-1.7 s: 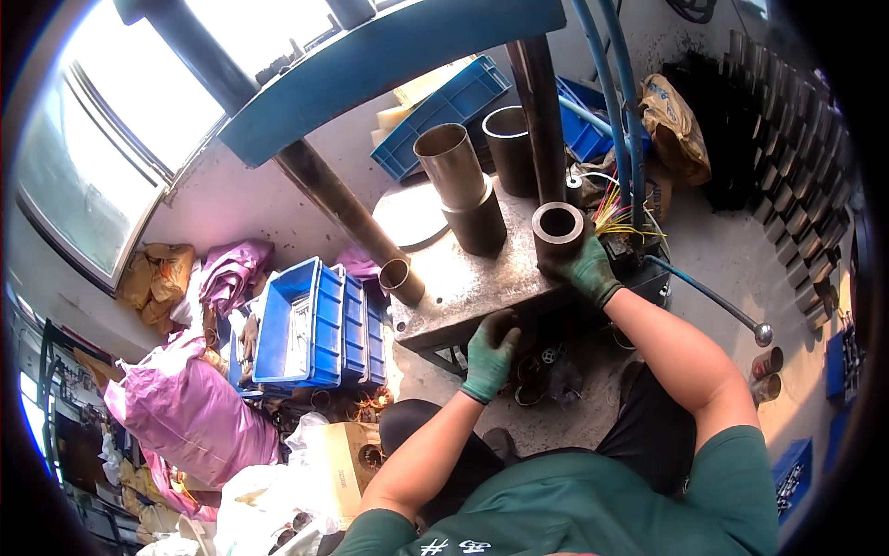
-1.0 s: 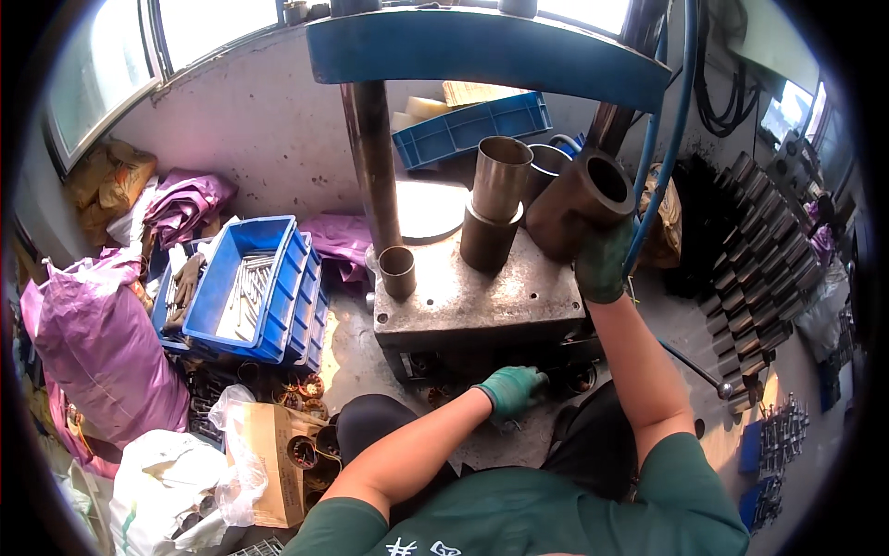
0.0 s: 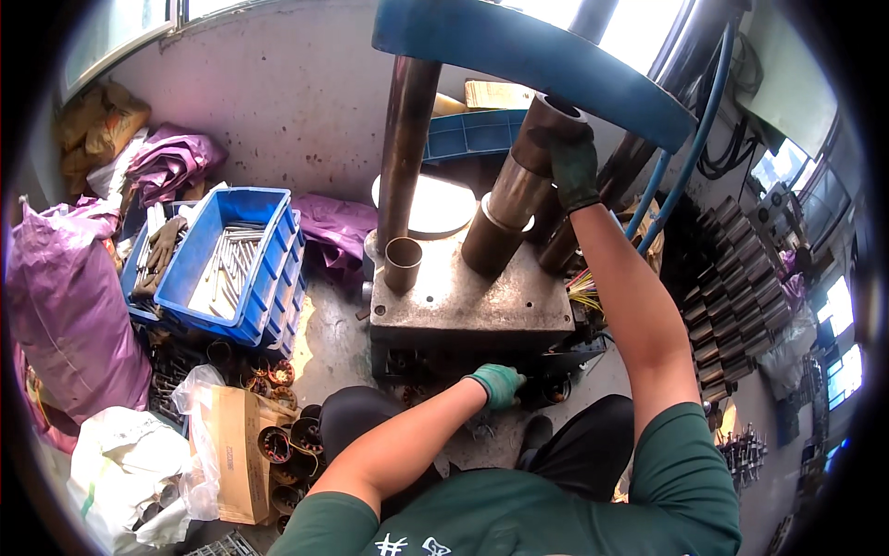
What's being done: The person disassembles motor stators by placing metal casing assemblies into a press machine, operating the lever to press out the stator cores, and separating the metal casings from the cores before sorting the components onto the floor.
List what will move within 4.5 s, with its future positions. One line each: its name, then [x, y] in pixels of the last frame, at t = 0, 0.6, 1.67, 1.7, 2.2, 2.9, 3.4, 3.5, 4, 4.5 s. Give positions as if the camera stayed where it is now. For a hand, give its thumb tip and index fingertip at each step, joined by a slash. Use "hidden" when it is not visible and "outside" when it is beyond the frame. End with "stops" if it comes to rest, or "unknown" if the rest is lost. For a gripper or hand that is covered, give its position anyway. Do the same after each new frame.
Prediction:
small thin-walled steel tube: [403, 264] [403, 264] [535, 129] [539, 126] [564, 124] [536, 100] [500, 71] [514, 83] [534, 102] [530, 108]
blue press lever with ball knob: hidden [645, 361] [668, 317] [668, 316] [670, 318] [636, 384] [646, 381] [650, 385] [641, 388] [641, 383]
left hand: [514, 403]/[516, 388] [476, 287]/[460, 250] [551, 155]/[539, 112] [556, 149]/[545, 104] [572, 149]/[556, 95] [552, 127]/[514, 104] [514, 98]/[474, 80] [529, 107]/[487, 85] [549, 126]/[508, 104] [549, 128]/[504, 105]
right hand: [525, 136]/[556, 119] [663, 373]/[666, 363] [697, 265]/[701, 257] [697, 268]/[698, 265] [697, 269]/[698, 271] [632, 450]/[637, 445] [645, 431]/[649, 432] [646, 435]/[651, 436] [638, 446]/[645, 446] [638, 438]/[643, 440]

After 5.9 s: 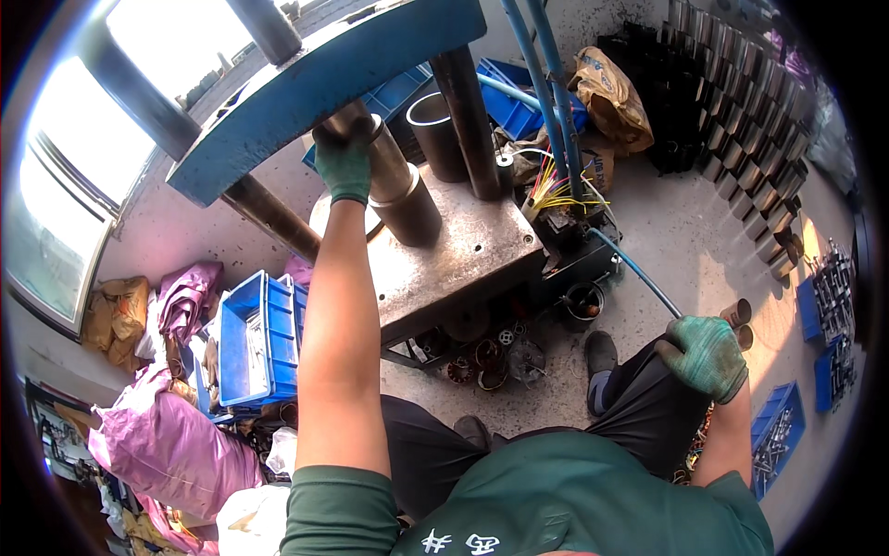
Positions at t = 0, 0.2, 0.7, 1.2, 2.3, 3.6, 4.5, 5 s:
small thin-walled steel tube: [346, 121] [349, 124] [341, 116] [359, 102] [332, 281] [342, 294] stops
blue press lever with ball knob: [640, 275] [642, 278] [647, 202] [643, 182] [660, 276] stops
left hand: [370, 117]/[333, 120] [377, 122]/[333, 125] [370, 123]/[329, 119] [361, 108]/[344, 90] [348, 270]/[314, 269] [394, 280]/[368, 267] [414, 258]/[396, 246] [408, 250]/[394, 240]
right hand: [663, 347]/[676, 345] [663, 346]/[677, 344] [656, 115]/[654, 99] [638, 93]/[637, 82] [633, 324]/[621, 301] [600, 297]/[606, 289] [383, 189]/[381, 128] [363, 157]/[380, 84]

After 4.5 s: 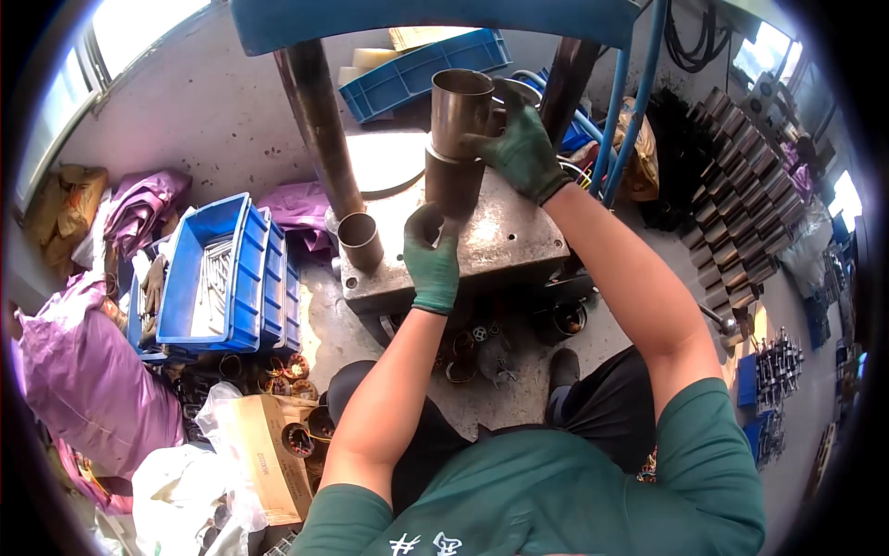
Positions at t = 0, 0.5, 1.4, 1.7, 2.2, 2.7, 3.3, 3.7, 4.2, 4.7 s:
shiny steel motor casing: [460, 114] [460, 114] [462, 109] [475, 149] [520, 257] [528, 241] [449, 238] [455, 240] [534, 289] [640, 323]
left hand: [450, 225]/[433, 206] [445, 215]/[429, 200] [464, 218]/[452, 204] [488, 231]/[445, 195] [541, 290]/[490, 238] [532, 276]/[500, 231] [479, 248]/[469, 220] [484, 263]/[469, 226] [498, 279]/[518, 277] [506, 340]/[505, 324]
right hand: [463, 142]/[486, 85] [442, 104]/[482, 46] [511, 64]/[477, 44] [528, 101]/[500, 108] [561, 228]/[515, 255] [588, 236]/[542, 238] [572, 296]/[560, 261] [553, 292]/[541, 264] [537, 324]/[534, 286] [648, 317]/[641, 303]

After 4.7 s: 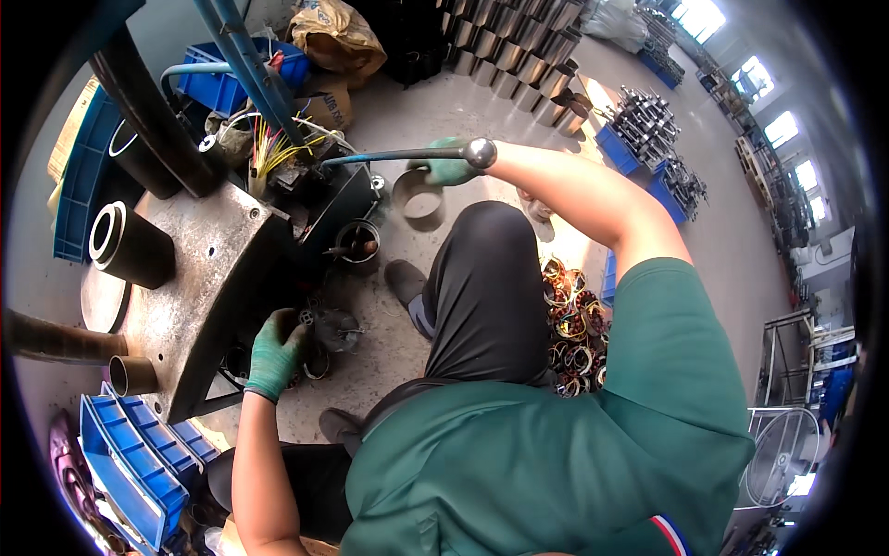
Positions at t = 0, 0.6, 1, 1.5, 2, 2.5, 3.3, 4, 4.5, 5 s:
thick-walled steel pusher sleeve: [106, 232] [106, 232] [106, 232] [106, 232] [106, 232] hidden hidden hidden [266, 223] [258, 200]
shiny steel motor casing: [418, 199] [513, 224] [509, 221] [523, 194] stops
wide dark steel support cylinder: [136, 249] [136, 249] [136, 249] [136, 249] [136, 249] [135, 257] [203, 218] [192, 244] [175, 270] [160, 276]
stator core with copper windings: hidden hidden hidden hidden hidden hidden [153, 282] [146, 371] stops
left hand: [297, 336]/[288, 319] [293, 389]/[283, 379] [305, 393]/[293, 382] [312, 385]/[302, 376] [221, 292]/[208, 278] [144, 309]/[142, 303] [163, 287]/[142, 281] [176, 329]/[152, 310] [219, 255]/[185, 230] [174, 279]/[147, 277]
right hand: [419, 188]/[405, 178] [520, 222]/[515, 225] [506, 215]/[508, 219] [500, 204]/[502, 204] [363, 223]/[344, 210] [110, 263]/[97, 242] [195, 190]/[189, 167] [193, 200]/[185, 206] [269, 189]/[259, 209] [262, 168]/[259, 153]

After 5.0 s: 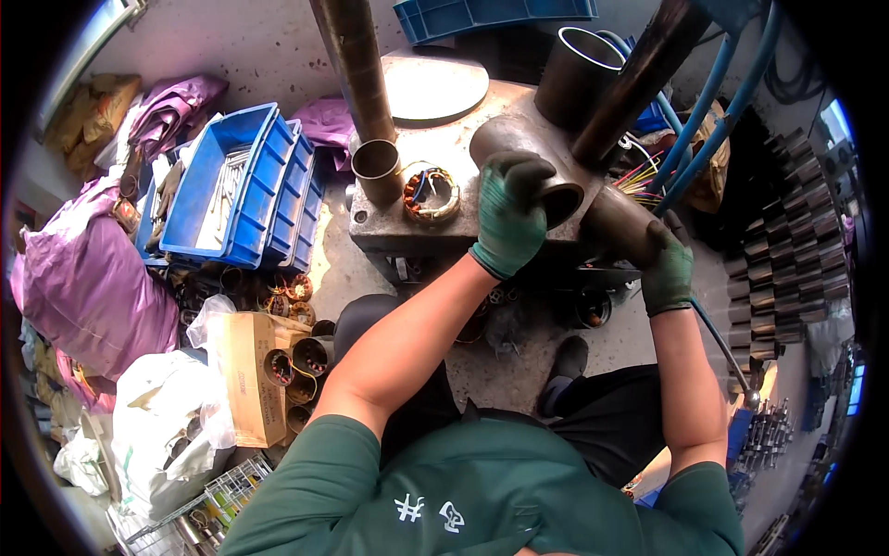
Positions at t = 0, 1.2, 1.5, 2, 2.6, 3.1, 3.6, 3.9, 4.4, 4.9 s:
thick-walled steel pusher sleeve: [622, 227] [580, 173] stops
wide dark steel support cylinder: [524, 167] [480, 121] stops
stator core with copper windings: [431, 195] [448, 196] [556, 284] [682, 332] [640, 428] hidden hidden hidden hidden hidden
steel motor casing with wired stator inside: hidden hidden hidden hidden hidden hidden [312, 442] [312, 442] [311, 439] [358, 462]
left hand: [544, 192]/[546, 168] [449, 231]/[450, 207] [530, 311]/[552, 299] [470, 309]/[478, 290] [441, 341]/[448, 321] [402, 271]/[414, 225] [299, 461]/[295, 461] [340, 469]/[328, 468] [320, 432]/[301, 431] [367, 448]/[342, 457]
right hand: [654, 221]/[653, 203] [578, 268]/[575, 248] [566, 287]/[564, 262] [678, 335]/[683, 331] [644, 432]/[647, 428] [677, 473]/[678, 463] [647, 298]/[638, 289] [607, 306]/[603, 303] [606, 282]/[586, 270] [587, 329]/[571, 316]

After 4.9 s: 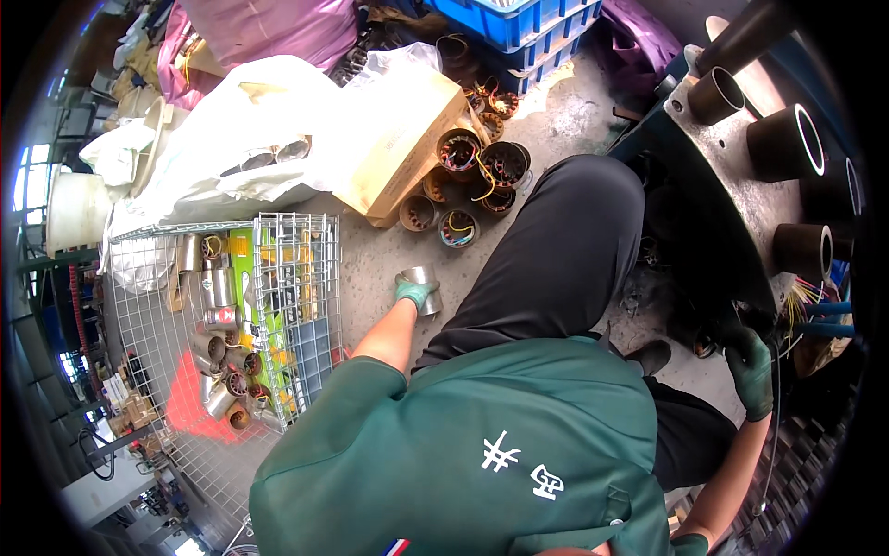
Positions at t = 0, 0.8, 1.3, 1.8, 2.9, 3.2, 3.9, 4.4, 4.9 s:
blue press lever with ball knob: [773, 431] [773, 431] [773, 431] [773, 431] [775, 424] [795, 411] [807, 390] [806, 395] [774, 414]
steel motor casing with wired stator inside: [420, 291] [474, 103] [800, 107] [821, 116] hidden hidden hidden hidden hidden
left hand: [439, 284]/[404, 275] [502, 145]/[440, 69] [790, 64]/[776, 73] unknown
right hand: [728, 349]/[728, 329] [717, 362]/[728, 332] [715, 344]/[719, 316] [707, 337]/[713, 313] [769, 480]/[781, 471] unknown

